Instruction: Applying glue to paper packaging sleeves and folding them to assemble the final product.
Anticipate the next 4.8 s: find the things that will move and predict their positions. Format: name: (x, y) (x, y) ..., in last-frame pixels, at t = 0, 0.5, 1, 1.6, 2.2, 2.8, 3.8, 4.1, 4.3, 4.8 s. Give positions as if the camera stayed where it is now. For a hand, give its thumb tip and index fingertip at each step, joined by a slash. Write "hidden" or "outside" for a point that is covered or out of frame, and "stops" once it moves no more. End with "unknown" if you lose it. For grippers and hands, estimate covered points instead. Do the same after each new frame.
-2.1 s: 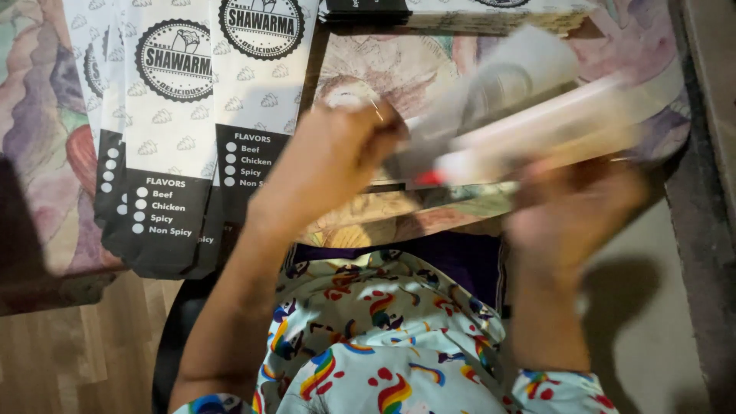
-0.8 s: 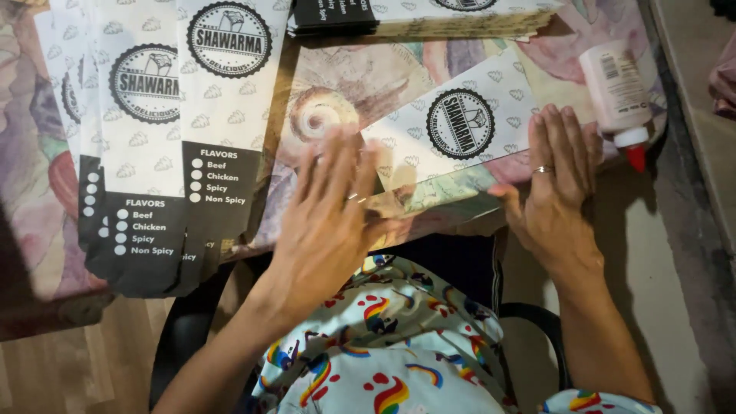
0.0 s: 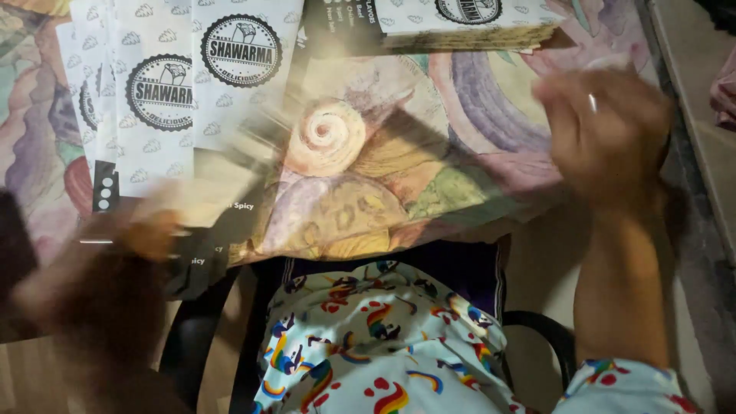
white glue bottle with red tip: (619, 106) (619, 106) (619, 106) (612, 103) (688, 146) (641, 154) (507, 182) (437, 196) (398, 199) (636, 105)
printed shawarma paper sleeve: (224, 161) (193, 128) stops
printed shawarma paper sleeve: (435, 16) (429, 15) (432, 151) (437, 151) (437, 155) (444, 154) (439, 141) (439, 133) (439, 132) (440, 155)
left hand: (172, 220)/(140, 213) (236, 178)/(197, 139) (301, 167)/(319, 143) (408, 206)/(402, 171) (405, 196)/(411, 176) (400, 142)/(389, 152) (381, 124)/(363, 148) (368, 129)/(348, 144) (380, 130)/(345, 147) (432, 213)/(416, 170)
right hand: (545, 81)/(532, 86) (489, 29)/(475, 23) (495, 170)/(480, 161) (605, 120)/(647, 80) (715, 150)/outside (633, 163)/(708, 139) (498, 200)/(549, 171) (430, 223)/(454, 193) (394, 229)/(422, 185) (648, 102)/(692, 79)

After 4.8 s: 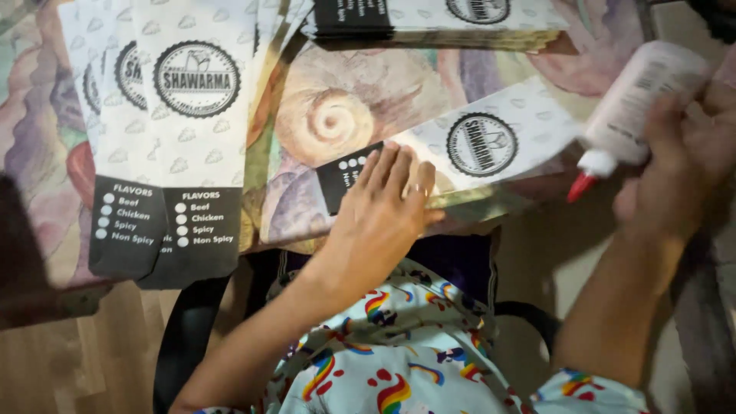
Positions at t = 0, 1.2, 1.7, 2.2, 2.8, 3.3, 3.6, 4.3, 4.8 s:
white glue bottle with red tip: (638, 109) (631, 112) (631, 112) (631, 112) (631, 112) (621, 122) (672, 130) (615, 156) (585, 165)
printed shawarma paper sleeve: (449, 153) (451, 166) (455, 183) (148, 72) (150, 81) stops
printed shawarma paper sleeve: (439, 14) (439, 14) (439, 14) (434, 11) (434, 148) (431, 149) (438, 147) (434, 135) (441, 132)
left hand: (439, 210)/(425, 167) (383, 229)/(369, 190) (357, 227)/(370, 211) (113, 183)/(88, 173) (386, 191)/(404, 175) (413, 188)/(415, 172) (408, 150)/(398, 158) (390, 119)/(378, 143) (394, 116)/(374, 140)
right hand: (649, 107)/(691, 87) (509, 193)/(549, 153) (481, 196)/(474, 200) (480, 46)/outside (480, 153)/(471, 144) (596, 135)/(640, 102) (661, 139)/(708, 130) (608, 164)/(666, 153) (574, 178)/(633, 154)

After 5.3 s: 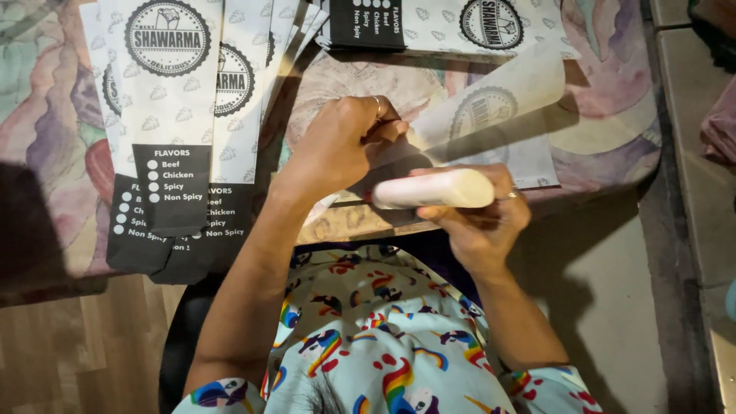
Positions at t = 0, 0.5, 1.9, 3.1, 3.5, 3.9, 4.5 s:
white glue bottle with red tip: (431, 190) (557, 159) (623, 148) (623, 148) (623, 148) (623, 148) (661, 154)
printed shawarma paper sleeve: (449, 129) (447, 155) (433, 162) (191, 108) stops
printed shawarma paper sleeve: (452, 25) (452, 25) (452, 25) (450, 21) (471, 83) (445, 158) (445, 156)
left hand: (397, 137)/(392, 142) (408, 153)/(410, 155) (425, 230)/(422, 157) (121, 167)/(98, 156) (317, 149)/(306, 129) (418, 205)/(417, 179) (394, 195)/(419, 169)
right hand: (408, 210)/(447, 182) (555, 169)/(592, 160) (510, 201)/(520, 194) (482, 64)/(476, 27) (505, 98)/(501, 87) (526, 176)/(541, 159) (655, 158)/(684, 144)

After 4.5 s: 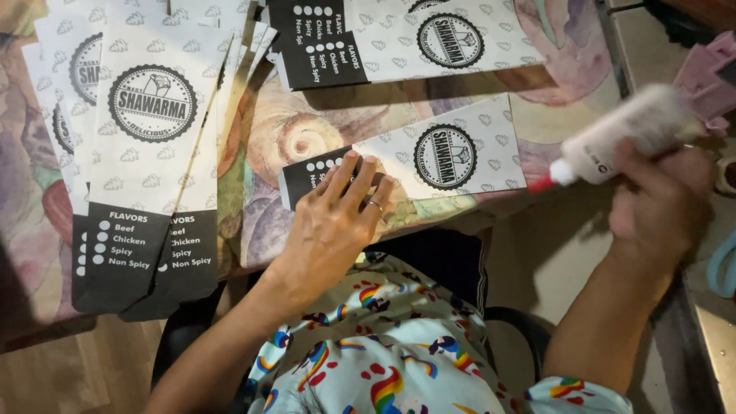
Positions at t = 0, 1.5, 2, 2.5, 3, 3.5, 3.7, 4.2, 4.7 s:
white glue bottle with red tip: (621, 138) (576, 185) (508, 187) (368, 205) (590, 144) (579, 143) stops
printed shawarma paper sleeve: (411, 161) (414, 145) (411, 135) (415, 124) (413, 160) (411, 161) (411, 163) (408, 207) (121, 155)
left hand: (365, 205)/(384, 178) (348, 132)/(352, 143) (352, 130)/(347, 135) (354, 138)/(350, 133) (350, 201)/(390, 172) (398, 243)/(395, 188) (337, 252)/(330, 200) (358, 242)/(380, 213) (116, 206)/(55, 192)
right hand: (617, 142)/(645, 125) (578, 190)/(632, 182) (515, 194)/(553, 179) (362, 214)/(392, 185) (605, 130)/(644, 120) (403, 239)/(409, 193) (455, 223)/(487, 172) (517, 201)/(514, 196) (463, 81)/(457, 46)

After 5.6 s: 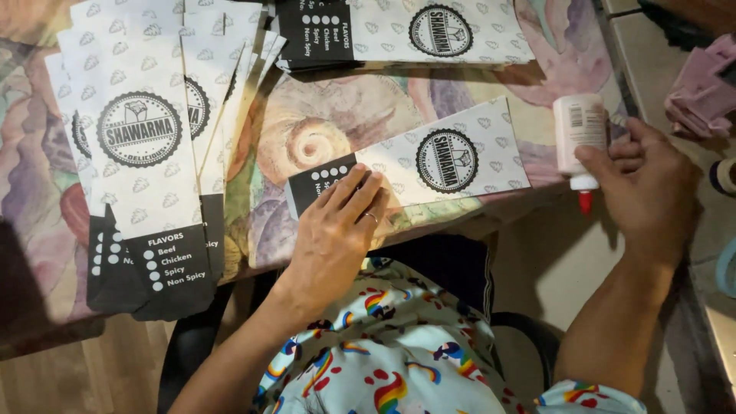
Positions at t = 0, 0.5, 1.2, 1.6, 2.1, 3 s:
white glue bottle with red tip: (582, 141) (658, 153) (611, 174) (484, 193) (362, 208) (566, 118)
printed shawarma paper sleeve: (412, 169) (414, 165) (411, 151) (409, 143) (403, 141) (411, 169)
left hand: (369, 207)/(383, 193) (363, 205)/(379, 192) (359, 154)/(356, 161) (353, 150)/(350, 158) (351, 167)/(355, 153) (383, 196)/(387, 181)
right hand: (582, 150)/(628, 124) (651, 169)/(710, 129) (594, 183)/(662, 167) (478, 203)/(522, 178) (351, 228)/(386, 191) (571, 148)/(572, 125)

